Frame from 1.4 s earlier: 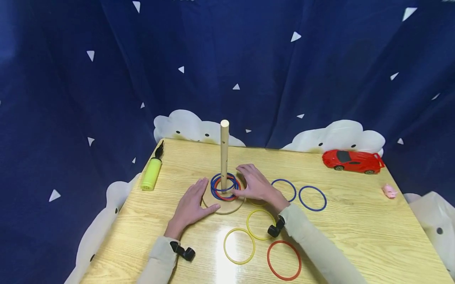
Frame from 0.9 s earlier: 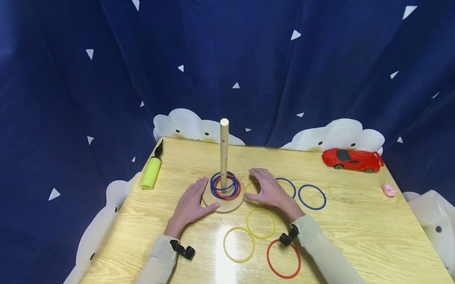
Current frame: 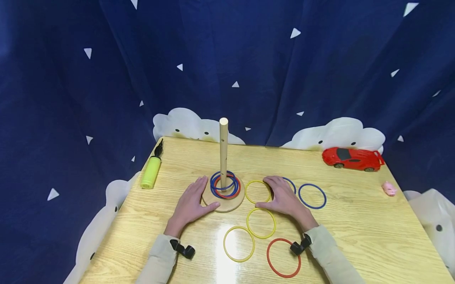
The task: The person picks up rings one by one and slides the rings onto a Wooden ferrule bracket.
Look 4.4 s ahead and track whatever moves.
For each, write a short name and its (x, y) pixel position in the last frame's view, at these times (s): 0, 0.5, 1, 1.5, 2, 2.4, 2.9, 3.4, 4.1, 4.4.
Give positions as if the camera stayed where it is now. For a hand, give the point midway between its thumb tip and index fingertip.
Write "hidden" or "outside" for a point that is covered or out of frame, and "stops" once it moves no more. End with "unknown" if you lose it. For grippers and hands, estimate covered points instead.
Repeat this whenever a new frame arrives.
yellow plastic ring: (258, 192) (259, 192) (259, 192) (259, 192) (261, 187) (262, 178) (262, 166) (257, 147) (249, 122) (236, 121)
right hand: (262, 191) (261, 192) (261, 192) (262, 192) (265, 186) (265, 178) (266, 167) (262, 149) (254, 125) (242, 124)

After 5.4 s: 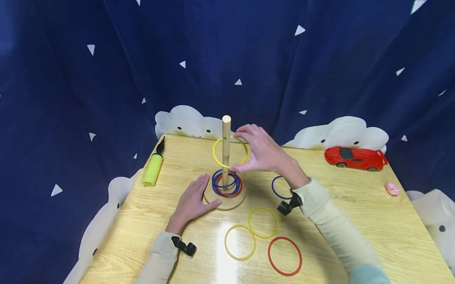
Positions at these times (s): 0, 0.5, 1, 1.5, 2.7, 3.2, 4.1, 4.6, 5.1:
yellow plastic ring: (231, 152) (231, 170) (229, 183) (233, 187) stops
right hand: (236, 153) (235, 170) (234, 182) (237, 187) (284, 188) (305, 192) (317, 195) (316, 199) (316, 200)

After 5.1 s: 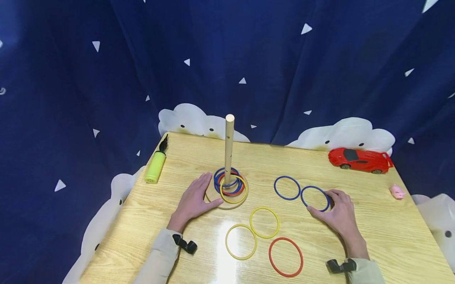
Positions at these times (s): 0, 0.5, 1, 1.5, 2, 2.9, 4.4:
blue plastic ring: (315, 199) (314, 200) (314, 199) (308, 193) (298, 165) (250, 126) (236, 169)
right hand: (318, 202) (317, 202) (317, 202) (313, 195) (303, 168) (256, 128) (241, 170)

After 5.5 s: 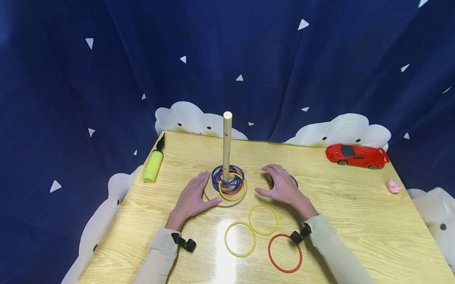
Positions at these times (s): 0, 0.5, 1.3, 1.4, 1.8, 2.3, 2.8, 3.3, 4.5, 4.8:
blue plastic ring: (286, 185) (286, 185) (285, 184) (285, 184) (286, 184) (286, 186) (284, 186) (282, 172) (246, 118) (236, 122)
right hand: (261, 180) (276, 182) (288, 184) (288, 185) (289, 186) (289, 188) (288, 187) (285, 174) (251, 120) (241, 124)

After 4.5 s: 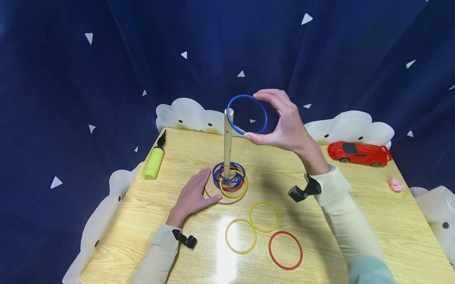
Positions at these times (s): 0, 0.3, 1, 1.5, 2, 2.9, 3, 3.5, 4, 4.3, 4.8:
blue plastic ring: (247, 115) (237, 119) (229, 154) (227, 170) (221, 182) stops
yellow plastic ring: (264, 217) (264, 217) (264, 217) (264, 217) (264, 217) (264, 217) (264, 216) (266, 209) stops
right hand: (252, 117) (242, 121) (233, 154) (228, 171) (228, 179) (260, 204) (261, 208) (266, 206) (271, 204) stops

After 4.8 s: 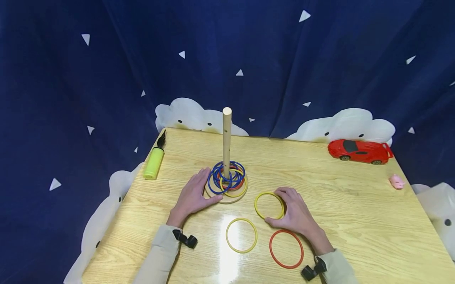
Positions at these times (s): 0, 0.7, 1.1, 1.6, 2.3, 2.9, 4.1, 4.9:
yellow plastic ring: (269, 207) (273, 172) (270, 147) (252, 123) (229, 137) (229, 162) (228, 171) (228, 171)
right hand: (272, 206) (277, 173) (274, 148) (256, 124) (234, 138) (232, 162) (240, 175) (251, 212)

